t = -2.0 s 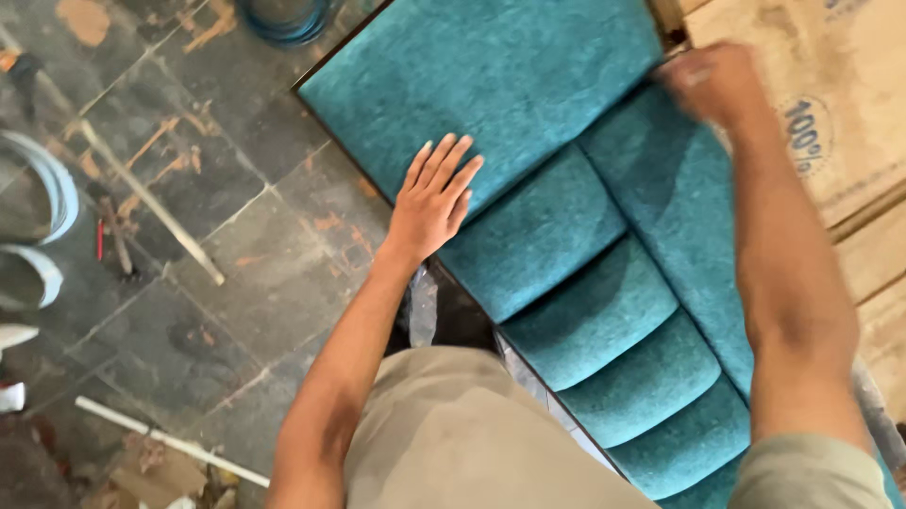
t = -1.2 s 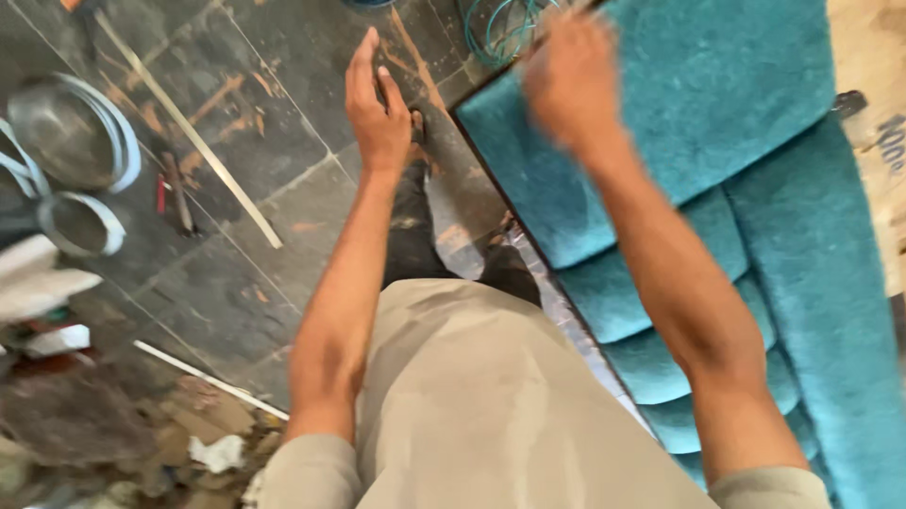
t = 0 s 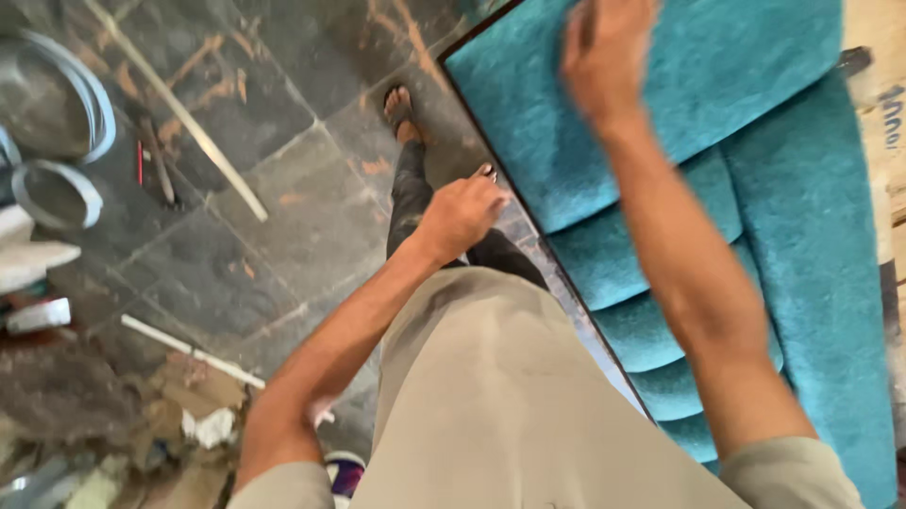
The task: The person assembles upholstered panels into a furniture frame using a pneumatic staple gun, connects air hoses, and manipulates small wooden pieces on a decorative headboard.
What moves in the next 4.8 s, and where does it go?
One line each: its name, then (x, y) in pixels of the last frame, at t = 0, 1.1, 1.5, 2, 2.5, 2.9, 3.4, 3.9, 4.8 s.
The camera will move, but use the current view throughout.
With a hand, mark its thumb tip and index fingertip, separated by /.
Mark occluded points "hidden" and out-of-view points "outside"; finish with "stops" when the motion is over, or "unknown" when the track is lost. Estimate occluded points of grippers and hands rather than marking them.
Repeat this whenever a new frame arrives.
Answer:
left hand: (502, 209)/(504, 201) outside outside outside outside outside outside outside outside

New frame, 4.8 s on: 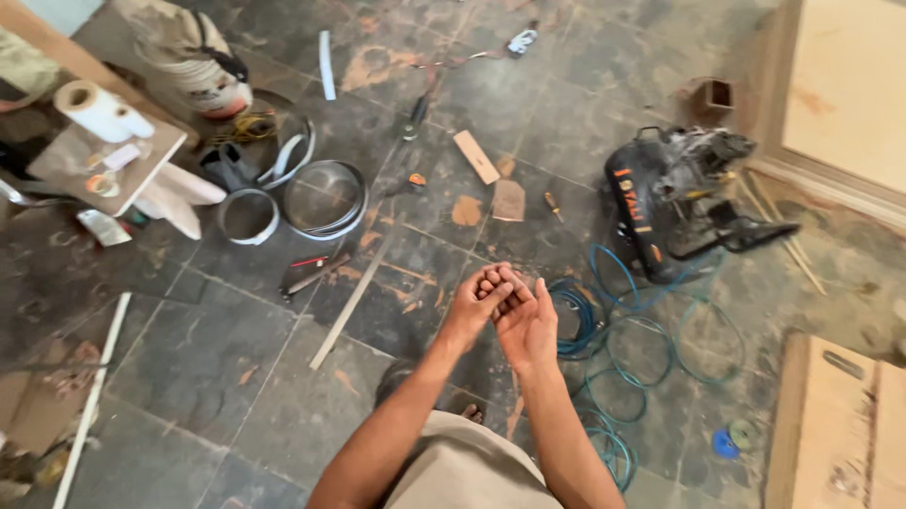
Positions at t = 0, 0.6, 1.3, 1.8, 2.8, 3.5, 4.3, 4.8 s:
left hand: (506, 288)/(503, 272) (444, 146)/(449, 156) outside outside outside outside outside outside
right hand: (543, 284)/(502, 275) (461, 154)/(445, 152) outside outside outside outside outside outside

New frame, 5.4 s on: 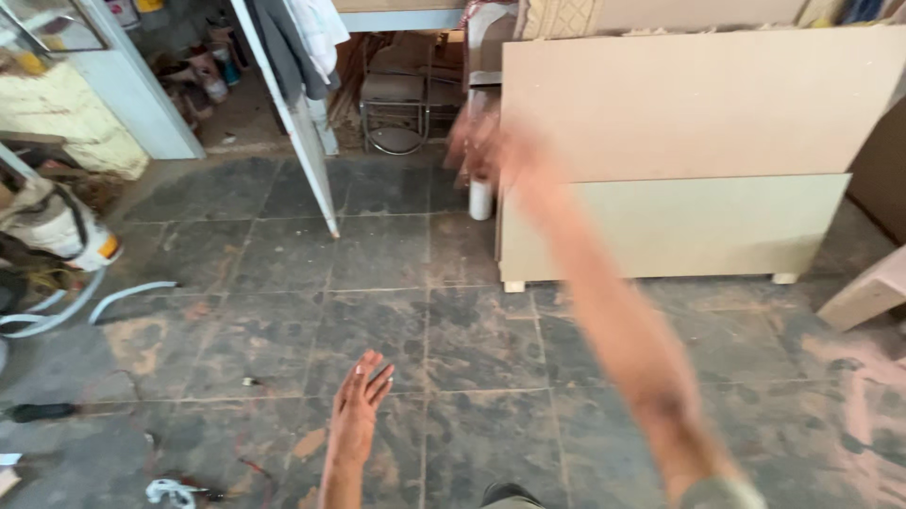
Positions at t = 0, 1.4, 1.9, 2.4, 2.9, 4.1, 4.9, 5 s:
left hand: (358, 369)/(369, 354) (457, 363)/(477, 377) (409, 380)/(437, 394) (335, 364)/(352, 369) (348, 304)/(365, 306) (397, 132)/(400, 134) (439, 55)/(445, 61) (445, 49)/(452, 55)
right hand: (429, 226)/(418, 229) (506, 370)/(471, 360) (473, 373)/(431, 380) (377, 351)/(343, 365) (383, 290)/(361, 300) (406, 114)/(394, 121) (445, 29)/(437, 33) (450, 25)/(442, 29)

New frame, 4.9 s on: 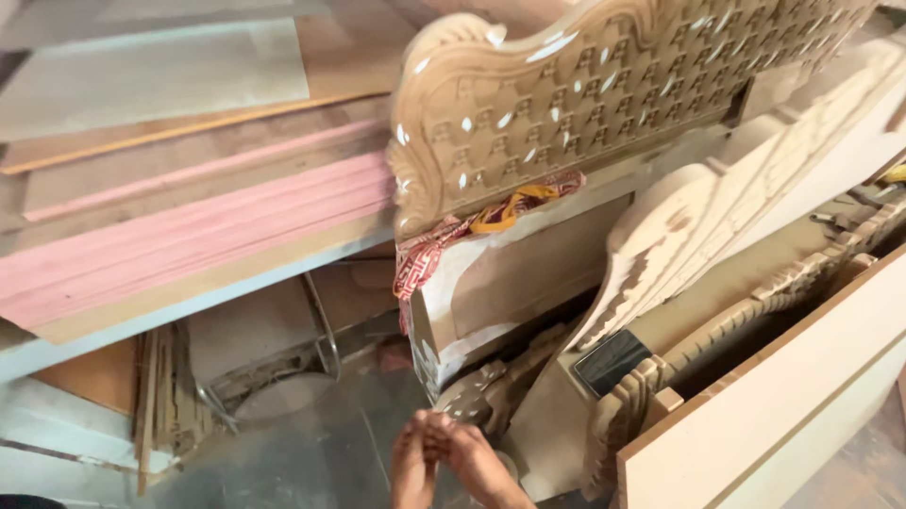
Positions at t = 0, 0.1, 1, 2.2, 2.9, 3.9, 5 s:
left hand: (417, 420)/(432, 419) (434, 413)/(449, 412) (383, 503)/(394, 504) (435, 223)/(449, 233) (511, 241)/(521, 254) outside unknown
right hand: (447, 421)/(421, 420) (463, 416)/(435, 416) outside (480, 248)/(449, 245) (524, 265)/(512, 254) outside unknown

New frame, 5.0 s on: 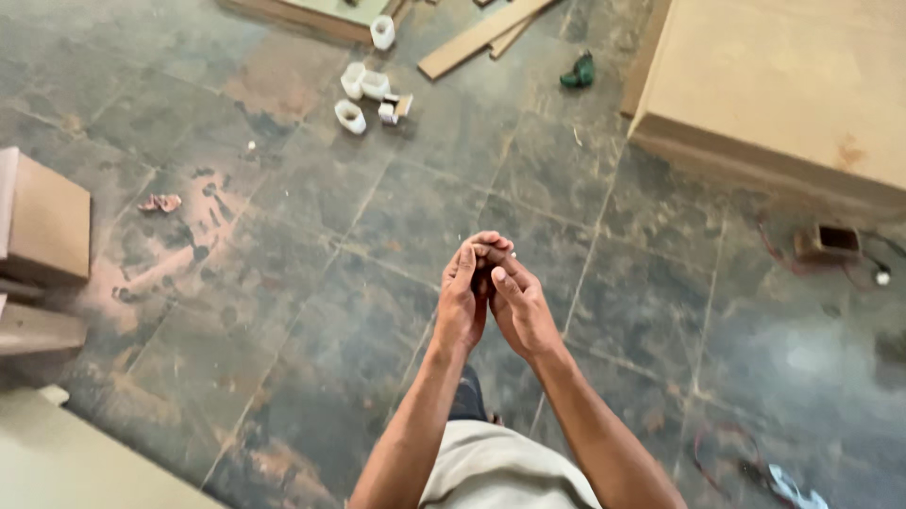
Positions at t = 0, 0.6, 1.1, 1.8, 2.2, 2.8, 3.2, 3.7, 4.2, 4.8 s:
left hand: (465, 244)/(492, 237) outside outside (492, 202)/(486, 204) (590, 308)/(577, 311) (806, 401)/(787, 401) outside outside outside outside
right hand: (501, 269)/(478, 248) outside outside (503, 140)/(499, 159) (588, 268)/(591, 280) (823, 389)/(826, 392) outside outside outside outside

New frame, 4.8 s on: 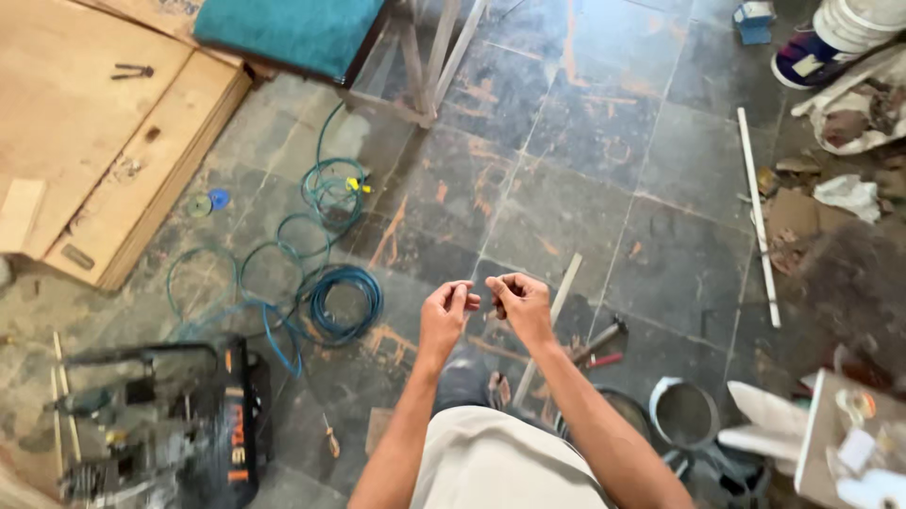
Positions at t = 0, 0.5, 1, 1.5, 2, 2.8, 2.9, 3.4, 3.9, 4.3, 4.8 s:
teal air hose: (304, 233) (304, 233) (304, 233) (304, 233) (304, 233) outside outside outside outside outside outside
left hand: (461, 289)/(469, 287) (584, 50)/(587, 51) outside outside outside outside outside outside outside outside outside
right hand: (493, 280)/(493, 289) (596, 12)/(588, 16) outside outside outside outside outside outside outside outside outside

